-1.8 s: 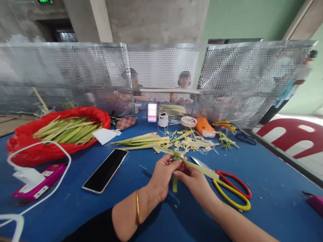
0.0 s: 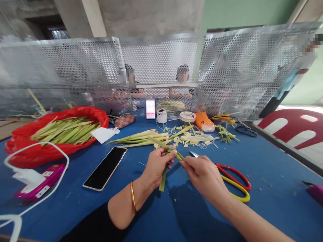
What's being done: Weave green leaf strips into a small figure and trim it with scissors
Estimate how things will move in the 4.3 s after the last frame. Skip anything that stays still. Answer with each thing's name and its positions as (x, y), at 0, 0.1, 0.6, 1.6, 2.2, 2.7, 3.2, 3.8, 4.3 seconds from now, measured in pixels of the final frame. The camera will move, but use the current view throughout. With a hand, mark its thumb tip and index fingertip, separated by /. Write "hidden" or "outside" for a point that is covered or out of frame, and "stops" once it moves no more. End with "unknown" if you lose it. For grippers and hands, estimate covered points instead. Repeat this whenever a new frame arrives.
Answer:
green woven leaf figure: (171, 151) (170, 151) (179, 161) (191, 180) (186, 171) (179, 162) (178, 160) (178, 159) (180, 161)
left hand: (178, 152)/(176, 148) (177, 151)/(174, 147) (182, 156)/(185, 157) (195, 167)/(203, 184) (191, 164)/(190, 169) (181, 153)/(182, 160) (178, 152)/(180, 155) (176, 150)/(179, 155) (180, 154)/(182, 157)
right hand: (182, 161)/(189, 174) (183, 162)/(190, 175) (190, 152)/(188, 159) (186, 151)/(184, 160) (187, 152)/(187, 156) (184, 162)/(184, 168) (186, 163)/(188, 169) (187, 161)/(188, 169) (178, 167)/(184, 170)

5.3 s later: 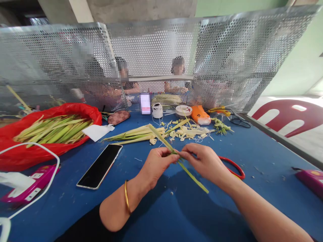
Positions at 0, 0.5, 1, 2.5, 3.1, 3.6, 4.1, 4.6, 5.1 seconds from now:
green woven leaf figure: (175, 154) (187, 171) (175, 151) (173, 149) (171, 151) (170, 149) (170, 148) (171, 149) (173, 156)
left hand: (182, 157)/(183, 156) (192, 169)/(187, 181) (180, 151)/(181, 153) (176, 149)/(174, 144) (178, 151)/(175, 151) (177, 151)/(175, 153) (174, 147)/(166, 135) (173, 148)/(176, 145) (177, 152)/(175, 159)
right hand: (182, 151)/(183, 158) (177, 154)/(184, 160) (201, 132)/(197, 135) (173, 159)/(177, 172) (172, 161)/(173, 170) (171, 165)/(177, 176) (171, 161)/(175, 171) (182, 148)/(179, 146) (184, 149)/(180, 152)

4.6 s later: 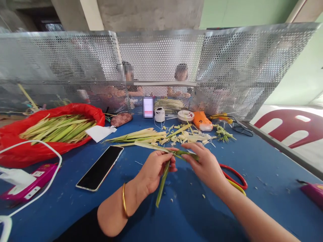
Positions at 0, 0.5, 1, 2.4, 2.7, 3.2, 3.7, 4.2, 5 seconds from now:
green woven leaf figure: (172, 154) (175, 161) (174, 155) (172, 160) (173, 160) (177, 163) (182, 174) (182, 172) (177, 157)
left hand: (175, 153)/(178, 150) (179, 157)/(176, 165) (173, 150)/(176, 157) (181, 161)/(178, 164) (181, 160)/(177, 163) (180, 162)/(179, 162) (189, 172)/(189, 179) (189, 170)/(187, 175) (183, 160)/(181, 150)
right hand: (184, 154)/(181, 151) (185, 154)/(181, 157) (187, 150)/(185, 150) (184, 161)/(183, 169) (184, 162)/(183, 170) (184, 161)/(182, 166) (177, 163)/(178, 165) (181, 158)/(179, 161) (173, 167)/(175, 170)

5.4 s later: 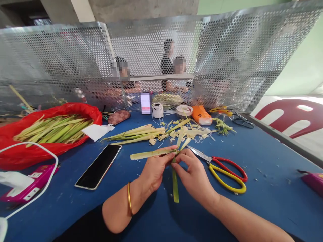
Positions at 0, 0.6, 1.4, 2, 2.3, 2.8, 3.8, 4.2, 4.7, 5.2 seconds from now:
green woven leaf figure: (176, 154) (171, 151) (172, 156) (175, 159) (177, 164) (178, 169) (168, 157) (164, 150) (165, 152) (172, 154)
left hand: (178, 152)/(177, 147) (175, 150)/(175, 145) (177, 153)/(174, 155) (179, 153)/(179, 158) (181, 162)/(183, 164) (184, 161)/(185, 171) (173, 148)/(179, 150) (165, 142)/(170, 144) (168, 142)/(172, 146) (173, 144)/(178, 150)
right hand: (175, 163)/(174, 167) (179, 153)/(180, 152) (181, 158)/(176, 157) (182, 154)/(181, 161) (182, 149)/(178, 152) (179, 161)/(179, 164) (172, 166)/(166, 166) (197, 146)/(193, 145) (160, 180)/(157, 184) (179, 147)/(180, 153)

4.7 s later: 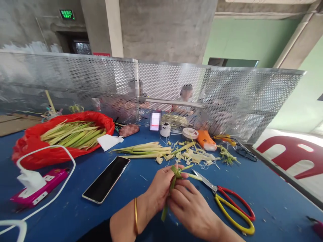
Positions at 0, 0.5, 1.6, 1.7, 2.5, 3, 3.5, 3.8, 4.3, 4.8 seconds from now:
green woven leaf figure: (176, 173) (183, 176) (187, 173) (186, 173) (187, 178) (184, 176) (183, 174) (184, 177) (186, 177) (187, 177)
left hand: (180, 163)/(183, 168) (185, 167)/(188, 173) (189, 177)/(189, 170) (189, 176)/(187, 170) (192, 180)/(192, 176) (188, 177)/(189, 175) (185, 174)/(187, 171) (189, 177)/(187, 174) (191, 178)/(188, 178) (192, 178)/(188, 179)
right hand: (172, 202)/(167, 206) (191, 170)/(191, 176) (193, 171)/(192, 172) (192, 172)/(190, 174) (194, 174)/(193, 181) (193, 167)/(189, 180) (201, 181)/(192, 172) (197, 169)/(196, 171) (199, 169)/(196, 165) (200, 167)/(199, 171)

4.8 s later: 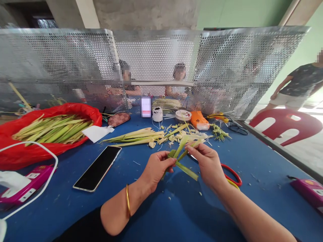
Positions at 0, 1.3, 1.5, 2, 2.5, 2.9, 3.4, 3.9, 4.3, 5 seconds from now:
left hand: (180, 158)/(177, 159) (179, 161)/(173, 158) (179, 161)/(174, 157) (179, 162)/(173, 157) (180, 162)/(175, 158) (180, 162)/(175, 160) (182, 163)/(180, 161) (182, 163)/(180, 162) (182, 164)/(181, 164) (183, 167)/(182, 169)
right hand: (187, 146)/(188, 150) (189, 147)/(184, 148) (184, 152)/(184, 152) (180, 156)/(180, 158) (182, 156)/(183, 155) (181, 156)/(183, 155) (179, 155)/(184, 157) (180, 155)/(183, 157) (180, 158)/(181, 158) (181, 156)/(183, 155)

